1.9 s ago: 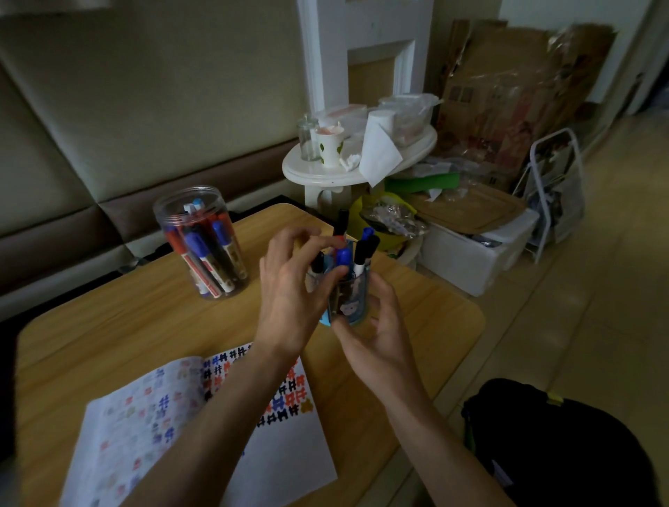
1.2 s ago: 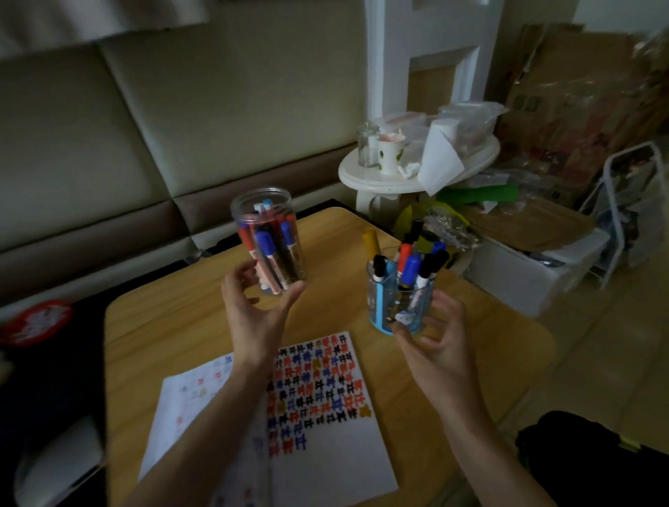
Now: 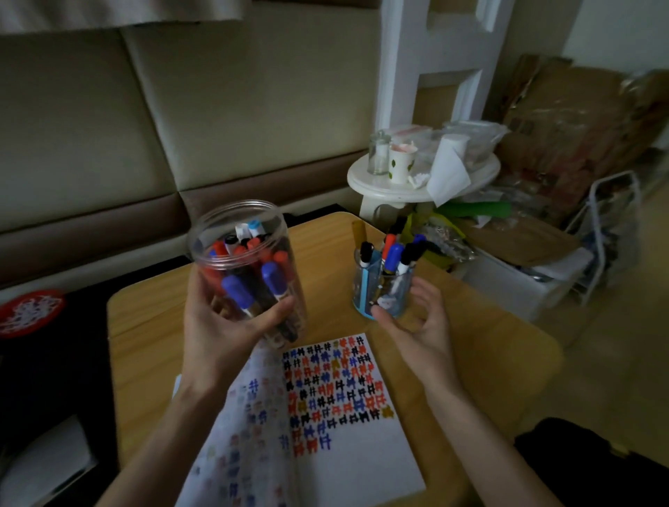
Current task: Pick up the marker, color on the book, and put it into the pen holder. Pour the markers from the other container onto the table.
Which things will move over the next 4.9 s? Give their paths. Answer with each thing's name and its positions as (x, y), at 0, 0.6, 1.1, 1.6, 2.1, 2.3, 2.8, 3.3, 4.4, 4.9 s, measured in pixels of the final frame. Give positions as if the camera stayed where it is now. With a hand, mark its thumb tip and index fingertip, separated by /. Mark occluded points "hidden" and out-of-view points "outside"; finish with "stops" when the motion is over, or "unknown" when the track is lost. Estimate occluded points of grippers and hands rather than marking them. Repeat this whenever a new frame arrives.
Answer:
blue pen holder with markers: (380, 289) (313, 274) (285, 270) stops
clear plastic jar: (251, 277) (193, 289) (187, 293) (288, 312) (324, 347) (322, 341) (322, 311) (320, 307) (379, 302) (410, 302)
bunch of markers: (254, 284) (198, 296) (192, 300) (291, 318) (324, 352) (322, 345) (320, 314) (312, 314) (333, 316) (318, 322)
left hand: (289, 315)/(238, 255) (242, 329)/(186, 265) (243, 338)/(191, 277) (329, 357)/(286, 301) (312, 344)/(265, 259) (295, 323)/(254, 263) (303, 351)/(269, 272) (294, 364)/(264, 283) (298, 352)/(279, 299) (298, 341)/(287, 303)
right hand: (372, 315)/(408, 277) (301, 282)/(333, 245) (274, 287)/(322, 248) (340, 332)/(343, 293) (355, 352)/(376, 292) (350, 343)/(374, 284) (345, 313)/(375, 248) (343, 309)/(372, 247) (397, 291)/(431, 235) (428, 293)/(461, 243)

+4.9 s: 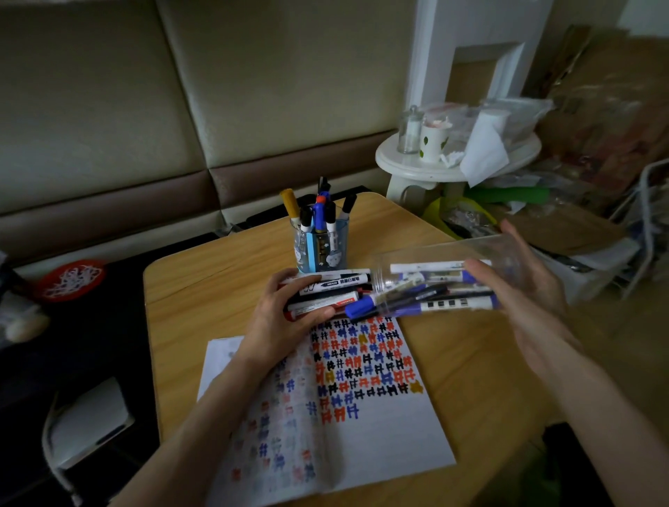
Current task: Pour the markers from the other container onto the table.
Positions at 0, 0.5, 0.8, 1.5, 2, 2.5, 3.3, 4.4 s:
clear plastic jar: (447, 276) (473, 282) (485, 280) (516, 284) (476, 274) (368, 271) (389, 273) (446, 255)
bunch of markers: (350, 293) (333, 294) (334, 294) (342, 295) (343, 297) (351, 292) (346, 296) (333, 302)
black marker: (382, 308) (390, 313) (391, 313) (394, 327) stops
blue-capped white and gold marker: (385, 296) (373, 306) (386, 307) stops
left hand: (329, 311)/(317, 276) (338, 314)/(320, 275) (345, 316)/(325, 274) (360, 332)/(341, 278) (362, 337)/(339, 263) (344, 338)/(291, 236) (323, 327)/(314, 273) (321, 325)/(327, 288)
right hand: (467, 266)/(506, 216) (494, 270)/(531, 227) (509, 267)/(545, 226) (543, 268)/(584, 229) (515, 260)/(539, 217) (397, 253)/(428, 196) (414, 254)/(439, 201) (471, 233)/(507, 200)

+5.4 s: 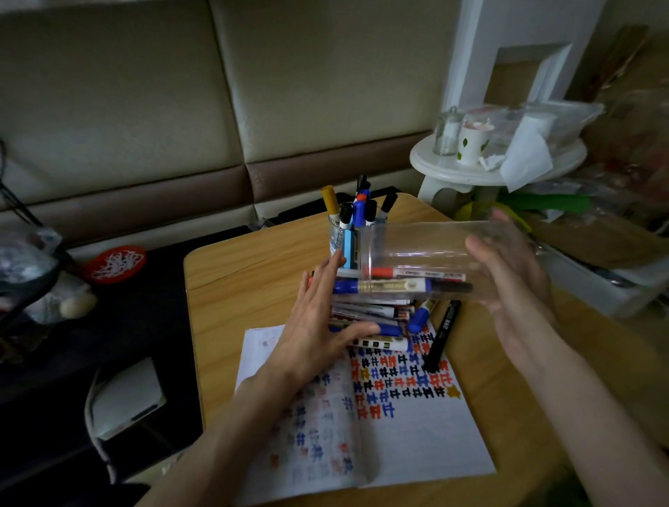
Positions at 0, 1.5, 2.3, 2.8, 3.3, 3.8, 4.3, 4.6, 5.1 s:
clear plastic jar: (439, 261) (486, 251) (485, 251) (541, 233) (517, 266) (546, 270) (529, 267) stops
left hand: (378, 323)/(340, 249) (358, 304)/(365, 272) (372, 302)/(372, 270) (374, 302)/(371, 272) (373, 302)/(366, 271) (374, 306)/(368, 272) (372, 310)/(367, 270) (372, 307)/(367, 269) (374, 305)/(370, 266)
right hand: (473, 239)/(498, 203) (503, 250)/(563, 182) (485, 257)/(535, 185) (617, 227)/(575, 238) (519, 297)/(552, 271) (516, 323)/(567, 289) (491, 315)/(521, 287) (512, 321)/(550, 305) (486, 333)/(496, 320)

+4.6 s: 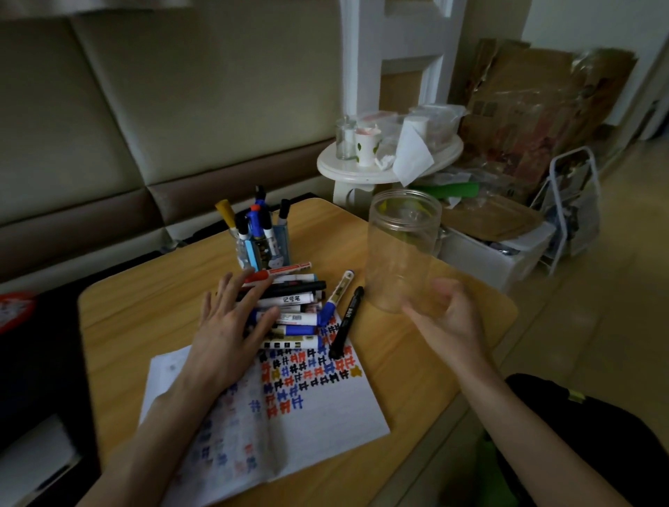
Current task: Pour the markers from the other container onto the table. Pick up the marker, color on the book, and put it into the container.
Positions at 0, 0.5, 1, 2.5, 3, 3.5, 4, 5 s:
black marker: (347, 322) (347, 322) (347, 320) (328, 352) (368, 330) (347, 352) stops
left hand: (273, 310)/(269, 275) (272, 307)/(270, 272) (259, 304)/(260, 269) (297, 381)/(305, 364) (251, 389)/(264, 374) (262, 394)/(269, 372) (267, 399)/(269, 377) (264, 402)/(269, 378)
right hand: (397, 299)/(428, 279) (379, 314)/(385, 301) (342, 321)/(333, 315) (313, 352)/(305, 367) (339, 353)/(339, 357) (317, 371)/(316, 370) stops

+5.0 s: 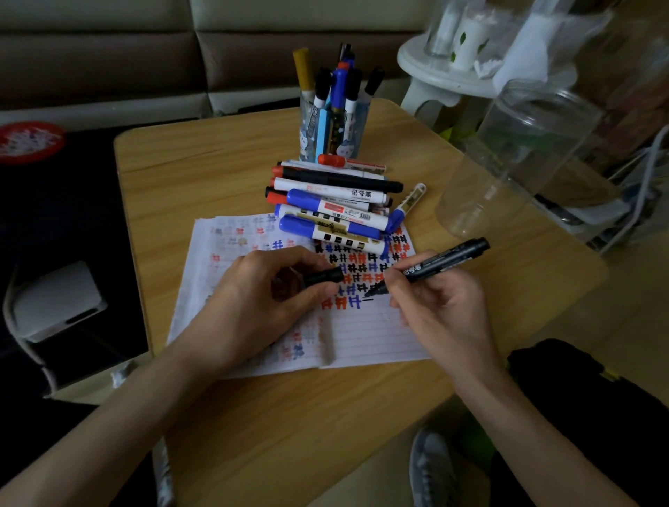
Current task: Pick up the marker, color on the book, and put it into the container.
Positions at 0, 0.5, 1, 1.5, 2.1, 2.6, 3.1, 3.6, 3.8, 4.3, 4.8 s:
black marker: (429, 267) (433, 265) (442, 258) (397, 260) (392, 263) (394, 160) (522, 50) (508, 177) stops
blue-capped white and gold marker: (406, 207) (406, 207) (406, 207) (406, 207) (406, 207) (406, 207) (406, 207) (406, 207) (406, 207) (406, 210) (421, 191)
left hand: (336, 288)/(336, 267) (335, 287)/(334, 269) (340, 292)/(346, 270) (346, 278)/(356, 254) (348, 271)/(366, 247) (365, 183)/(362, 164) (539, 19)/(534, 4) (523, 95)/(516, 48) (448, 161)/(433, 155) (402, 225)/(387, 208) (412, 210)/(400, 196)
right hand: (387, 279)/(385, 275) (392, 277)/(389, 277) (400, 269)/(396, 266) (380, 271)/(372, 257) (379, 274)/(374, 258) (441, 242)/(455, 205) (475, 233)/(483, 209) (479, 232)/(485, 212) (469, 233)/(472, 215) (450, 236)/(450, 220) (465, 207)/(447, 224)

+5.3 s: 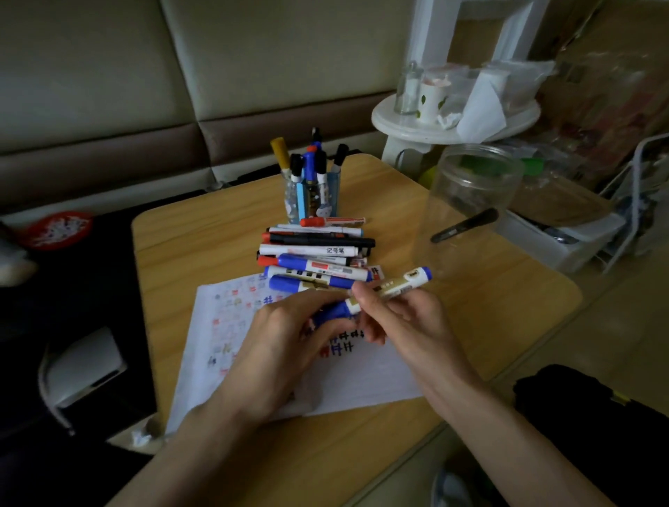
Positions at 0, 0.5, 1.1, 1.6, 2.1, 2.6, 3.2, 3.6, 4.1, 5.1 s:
blue-capped white and gold marker: (374, 296) (372, 310) (377, 312) (378, 317) (410, 309) (399, 309) (403, 308) (400, 310) (404, 307) (399, 296)
left hand: (352, 322)/(354, 295) (338, 326)/(351, 331) (350, 334)/(352, 309) (331, 335)/(341, 342) (320, 328)/(325, 312) (315, 329)/(321, 303) (319, 335)/(321, 310) stops
right hand: (359, 290)/(356, 308) (357, 314)/(353, 313) (362, 300)/(364, 341) (366, 306)/(371, 339) (372, 317)/(375, 313) (367, 318)/(370, 323) (369, 322)/(372, 326) (368, 325)/(370, 324) (370, 320)/(372, 326) (371, 312)/(368, 304)

